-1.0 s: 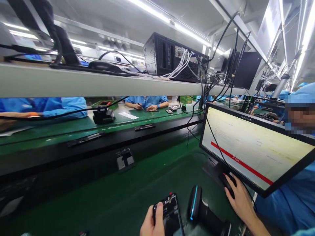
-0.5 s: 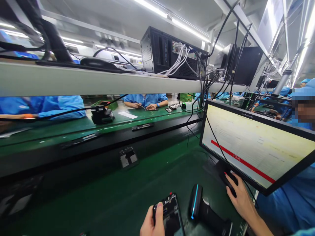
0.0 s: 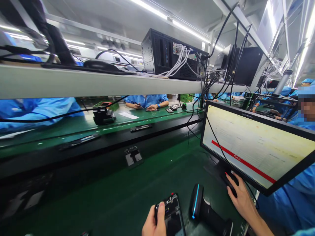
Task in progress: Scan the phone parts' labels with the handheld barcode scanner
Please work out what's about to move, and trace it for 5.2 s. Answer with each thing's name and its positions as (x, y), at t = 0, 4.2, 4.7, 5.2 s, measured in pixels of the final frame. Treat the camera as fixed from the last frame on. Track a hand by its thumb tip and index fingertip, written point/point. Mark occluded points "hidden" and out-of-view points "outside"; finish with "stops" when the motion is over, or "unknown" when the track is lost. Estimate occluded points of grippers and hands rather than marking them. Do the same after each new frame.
black handheld barcode scanner: (206, 210) hidden (183, 207) (183, 205)
black open-backed phone: (172, 216) (176, 235) stops
white-labelled phone battery: hidden hidden outside (157, 189)

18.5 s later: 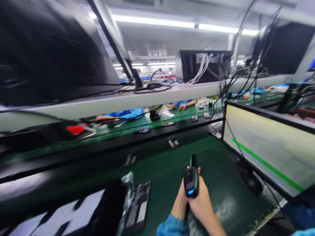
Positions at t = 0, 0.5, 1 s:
black handheld barcode scanner: (191, 182) (189, 188) (195, 185)
right hand: (189, 190)/(192, 172) (193, 201)/(190, 180) (195, 198)/(193, 184)

